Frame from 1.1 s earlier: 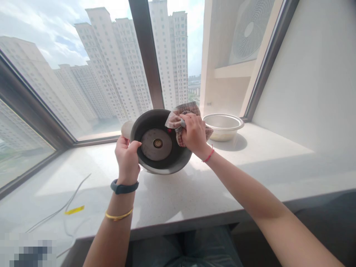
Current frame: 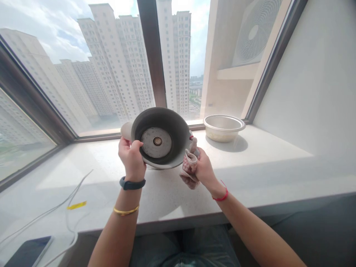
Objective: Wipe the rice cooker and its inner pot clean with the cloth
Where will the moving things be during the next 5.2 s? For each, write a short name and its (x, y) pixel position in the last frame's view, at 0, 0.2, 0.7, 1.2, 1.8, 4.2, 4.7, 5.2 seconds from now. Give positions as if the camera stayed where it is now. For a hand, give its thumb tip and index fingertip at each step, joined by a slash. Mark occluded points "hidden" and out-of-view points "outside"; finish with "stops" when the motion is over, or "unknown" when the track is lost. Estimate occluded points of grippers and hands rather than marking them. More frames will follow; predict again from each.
white rice cooker body: (160, 138) (155, 140) (168, 142) (172, 142) (166, 140) (171, 146) (167, 145) (166, 142)
pink patterned cloth: (190, 164) (187, 157) (147, 135) (141, 155) (144, 165) (208, 150) (187, 153) (186, 132)
left hand: (141, 143)/(135, 138) (137, 146)/(131, 142) (150, 145)/(141, 136) (122, 138)/(137, 133) (148, 137)/(149, 135) (157, 147)/(155, 130) (150, 139)/(149, 136) (151, 137)/(150, 134)
right hand: (188, 153)/(189, 154) (189, 147)/(186, 142) (148, 129)/(144, 119) (137, 162)/(135, 151) (143, 170)/(139, 165) (197, 137)/(199, 132) (177, 162)/(180, 148) (175, 146)/(177, 131)

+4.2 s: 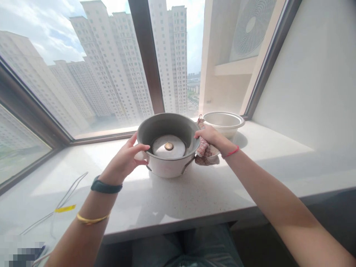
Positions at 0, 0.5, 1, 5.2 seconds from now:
white rice cooker body: (168, 145) (164, 145) (162, 142) (174, 139)
pink patterned cloth: (206, 148) (185, 153) (183, 130) (262, 153)
left hand: (153, 148)/(150, 130) (145, 139)/(144, 137) (147, 137)/(146, 133) (150, 134)/(152, 137)
right hand: (195, 135)/(197, 130) (175, 162)/(177, 148) (172, 146)/(174, 130) (245, 149)/(246, 149)

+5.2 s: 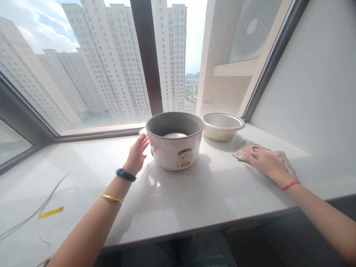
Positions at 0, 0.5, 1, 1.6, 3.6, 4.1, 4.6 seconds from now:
white rice cooker body: (175, 141) (175, 141) (175, 141) (175, 141) (229, 121) stops
silver metal inner pot: (222, 127) (228, 115) (239, 95) (176, 118) (231, 105) stops
left hand: (146, 133)/(148, 137) (145, 137)/(147, 137) (144, 138)/(146, 136) (139, 140)/(141, 138) (212, 110)/(212, 113) (210, 112)/(212, 111) (181, 145)/(184, 144)

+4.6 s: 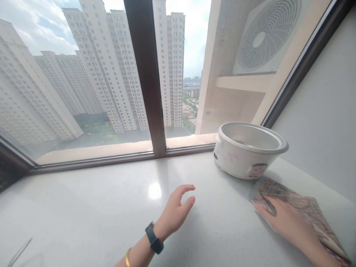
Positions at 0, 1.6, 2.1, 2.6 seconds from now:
pink patterned cloth: (295, 213) hidden (303, 214) (290, 220)
left hand: (193, 197)/(195, 190) outside/(209, 255) (153, 227)/(156, 215) (152, 228)/(156, 216)

